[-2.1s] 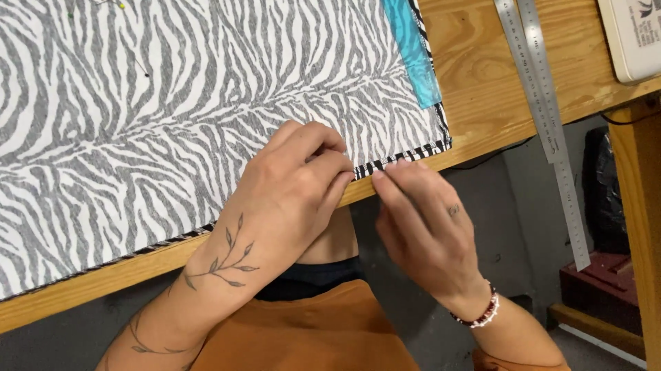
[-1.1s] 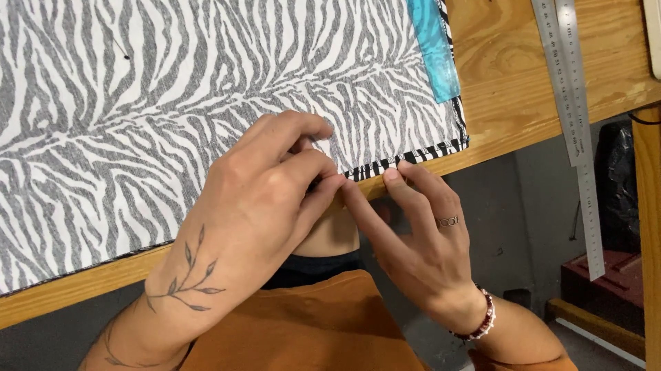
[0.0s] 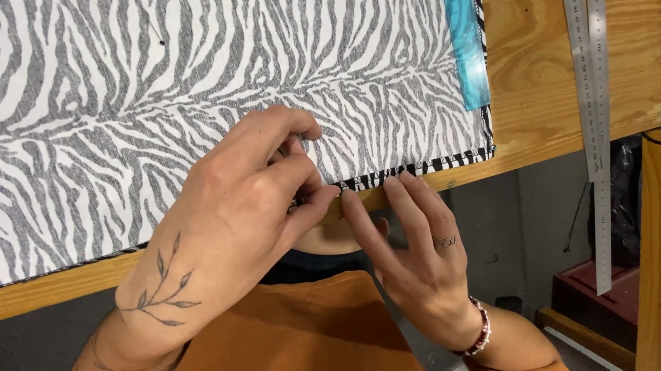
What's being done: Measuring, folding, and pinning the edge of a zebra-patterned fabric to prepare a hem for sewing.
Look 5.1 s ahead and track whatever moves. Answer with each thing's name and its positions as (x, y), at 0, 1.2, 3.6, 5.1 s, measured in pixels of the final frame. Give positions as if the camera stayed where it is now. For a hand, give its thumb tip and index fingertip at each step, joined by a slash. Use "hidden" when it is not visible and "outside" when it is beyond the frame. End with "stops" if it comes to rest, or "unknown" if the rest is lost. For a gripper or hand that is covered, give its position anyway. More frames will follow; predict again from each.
zebra-patterned fabric: (238, 103) (208, 107) (181, 145) (212, 148)
left hand: (329, 185)/(298, 194) (285, 201)/(255, 207) (293, 228)/(331, 211) (347, 238)/(368, 205)
right hand: (385, 213)/(347, 196) (362, 223)/(308, 206) unknown

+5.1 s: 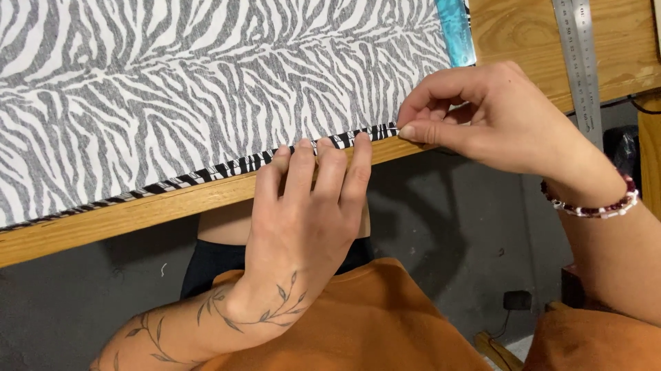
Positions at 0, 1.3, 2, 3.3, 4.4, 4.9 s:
translucent blue plastic ruler: (455, 31) (455, 31) (455, 31) (466, 40) (395, 61) (393, 57)
zebra-patterned fabric: (217, 85) (203, 87) (206, 83) (241, 82) (236, 79) (235, 74)
left hand: (344, 171)/(363, 137) (342, 181)/(362, 137) (321, 170)/(367, 144) (353, 167)/(404, 121) (328, 156)/(366, 136) (331, 157)/(362, 136)
right hand: (403, 132)/(402, 131) (386, 122)/(391, 133) (410, 141)/(431, 132) (487, 16)/(520, 39) (383, 81)/(385, 66) (383, 77)/(381, 60)

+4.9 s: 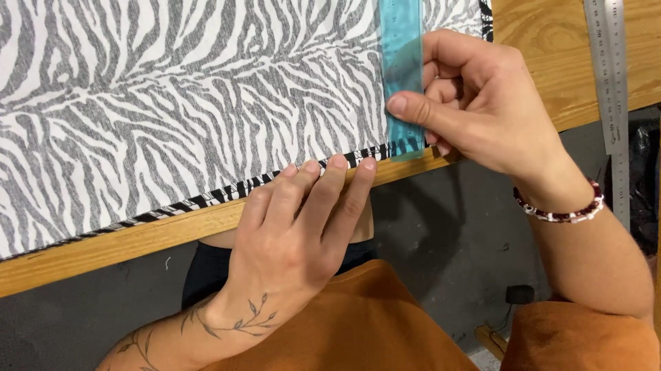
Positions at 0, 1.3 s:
translucent blue plastic ruler: (403, 70) (394, 52)
left hand: (333, 185)/(368, 165) (349, 185)/(369, 157)

